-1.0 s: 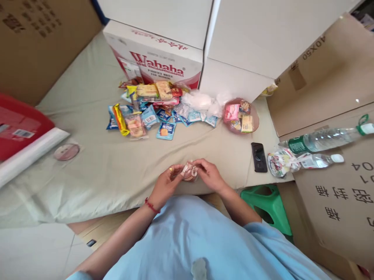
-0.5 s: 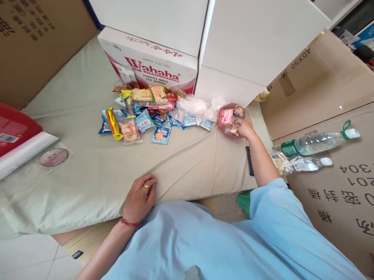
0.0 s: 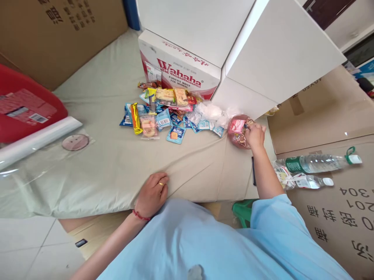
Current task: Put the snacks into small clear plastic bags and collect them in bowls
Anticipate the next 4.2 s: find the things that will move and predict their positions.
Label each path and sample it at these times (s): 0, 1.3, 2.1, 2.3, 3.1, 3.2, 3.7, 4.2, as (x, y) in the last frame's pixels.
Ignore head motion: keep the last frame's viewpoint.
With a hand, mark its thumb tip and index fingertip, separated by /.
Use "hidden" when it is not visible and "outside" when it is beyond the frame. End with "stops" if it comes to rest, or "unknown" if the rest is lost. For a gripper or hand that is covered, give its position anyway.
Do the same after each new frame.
small clear plastic bag: hidden (194, 164) (181, 167) (179, 169) (179, 166) (181, 167) (178, 168) (177, 165)
left hand: (165, 183)/(172, 179) (189, 172)/(184, 169) (171, 170)/(168, 171) (169, 175)/(167, 173) (158, 163)/(154, 165) (158, 161)/(157, 165) (165, 160)/(167, 164) (177, 173)/(172, 173)
right hand: (247, 128)/(245, 128) (209, 157)/(210, 155) (194, 167)/(197, 165) (198, 164)/(200, 163) (204, 164)/(206, 163) (205, 165)/(206, 165) (186, 171)/(187, 159) (174, 161)/(177, 162)

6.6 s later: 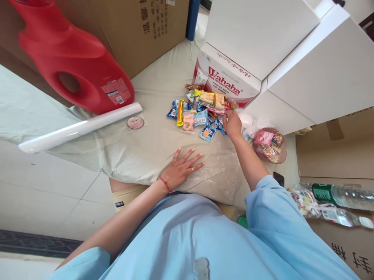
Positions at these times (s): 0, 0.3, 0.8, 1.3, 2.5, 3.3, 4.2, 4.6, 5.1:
small clear plastic bag: (215, 173) (215, 173) (209, 163) (200, 154) (199, 166) (207, 168) (209, 158) (211, 160) (205, 160)
light blue snack packet: (201, 117) (201, 118) (241, 152) (234, 202) (208, 179) (208, 162) (208, 162) (212, 161) (208, 161)
left hand: (190, 168)/(204, 165) (190, 164)/(197, 159) (187, 162)/(191, 151) (186, 159)/(176, 142) (182, 159)/(180, 149) (171, 177)/(177, 166) (176, 140)/(176, 136) (206, 168)/(211, 163) (179, 152)/(184, 151)
right hand: (225, 117)/(223, 114) (207, 113)/(210, 117) (240, 146)/(235, 148) (234, 191)/(233, 195) (216, 177)/(217, 181) (219, 172)/(220, 167) (226, 145)/(225, 143) (210, 147)/(210, 147) (214, 172)/(202, 165)

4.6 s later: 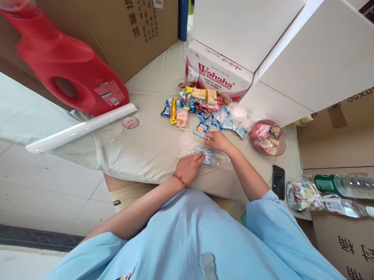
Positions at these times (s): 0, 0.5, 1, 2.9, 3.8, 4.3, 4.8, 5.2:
small clear plastic bag: (205, 155) (198, 155) (210, 156) hidden (280, 144) stops
light blue snack packet: (206, 156) (203, 156) (208, 155) hidden (280, 144) stops
small clear plastic bag: hidden hidden hidden hidden (234, 128) (205, 154) (213, 151) (215, 154)
left hand: (200, 163)/(206, 158) (172, 148)/(178, 148) (205, 161)/(209, 162) (177, 165)/(179, 163) (175, 163)/(179, 162) (205, 155)/(204, 155) (202, 155)/(197, 156) (196, 158)/(193, 159)
right hand: (204, 142)/(204, 142) (210, 167)/(197, 161) (207, 168)/(199, 166) unknown

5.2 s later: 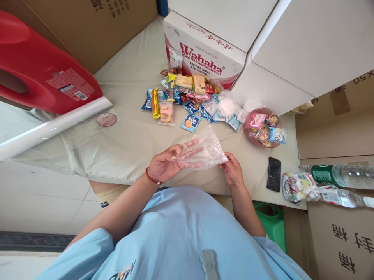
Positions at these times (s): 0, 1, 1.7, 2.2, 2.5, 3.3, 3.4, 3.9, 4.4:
small clear plastic bag: (203, 151) (171, 149) (185, 149) (197, 156) (197, 154) (190, 157) (190, 158) (177, 161) (183, 164)
left hand: (178, 159)/(176, 159) (158, 161)/(154, 159) (172, 155)/(174, 158) (184, 150)/(180, 143) (177, 134)/(176, 135) (165, 154)/(169, 147) (168, 151)/(171, 148) (169, 162)/(173, 151) (158, 156)/(165, 150)
right hand: (223, 156)/(221, 156) (221, 150)/(220, 148) (215, 156)/(213, 151) (198, 173)/(196, 166) (197, 178)/(193, 180) (188, 181)/(187, 164) (187, 182)/(184, 167) (195, 168)/(191, 159) (173, 169)/(169, 156)

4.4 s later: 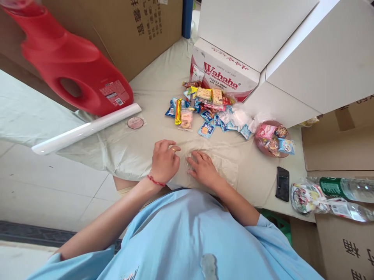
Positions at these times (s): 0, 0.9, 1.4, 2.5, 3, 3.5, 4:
orange cracker packet: (217, 97) (216, 96) (201, 154) (200, 162) (200, 162) (200, 162) hidden
red and cream snack packet: hidden hidden hidden hidden (207, 150) (201, 160) (202, 161)
left hand: (179, 158)/(185, 153) (193, 175)/(197, 148) (193, 176)/(197, 149) (181, 183)/(186, 156) (180, 182)/(184, 154) (166, 178)/(183, 170) (184, 166)/(207, 163)
right hand: (190, 171)/(186, 159) (213, 101)/(222, 93) (209, 161)/(205, 153) (224, 107)/(220, 95) (212, 144)/(209, 145) (206, 156)/(203, 156) (215, 171)/(212, 167)

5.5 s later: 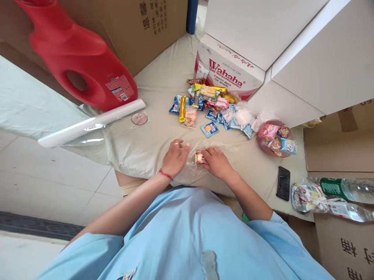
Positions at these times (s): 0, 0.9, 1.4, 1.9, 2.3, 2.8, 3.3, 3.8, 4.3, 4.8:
small clear plastic bag: (202, 164) (203, 166) (201, 165) (206, 163) (202, 152) (203, 151) (208, 155) (204, 154) (207, 154) (221, 156)
red and cream snack packet: (200, 158) (206, 160) (211, 158) (213, 158) (213, 158) (214, 157) (214, 158) (209, 155) (211, 154) (214, 153)
left hand: (185, 146)/(185, 145) (179, 156)/(176, 158) (175, 160)/(179, 151) (178, 165)/(183, 166) (175, 138)/(173, 137) (207, 162)/(215, 158) (207, 163)/(214, 158) (207, 161)/(209, 159) (179, 143)/(177, 138) (208, 159)/(212, 158)
right hand: (202, 165)/(199, 154) (205, 168)/(205, 154) (212, 167)/(211, 154) (222, 182)/(216, 180) (224, 157)/(223, 161) (223, 156)/(225, 161) (208, 142)/(213, 143) (213, 156)/(205, 151) (211, 164)/(199, 157) (209, 167)/(202, 163)

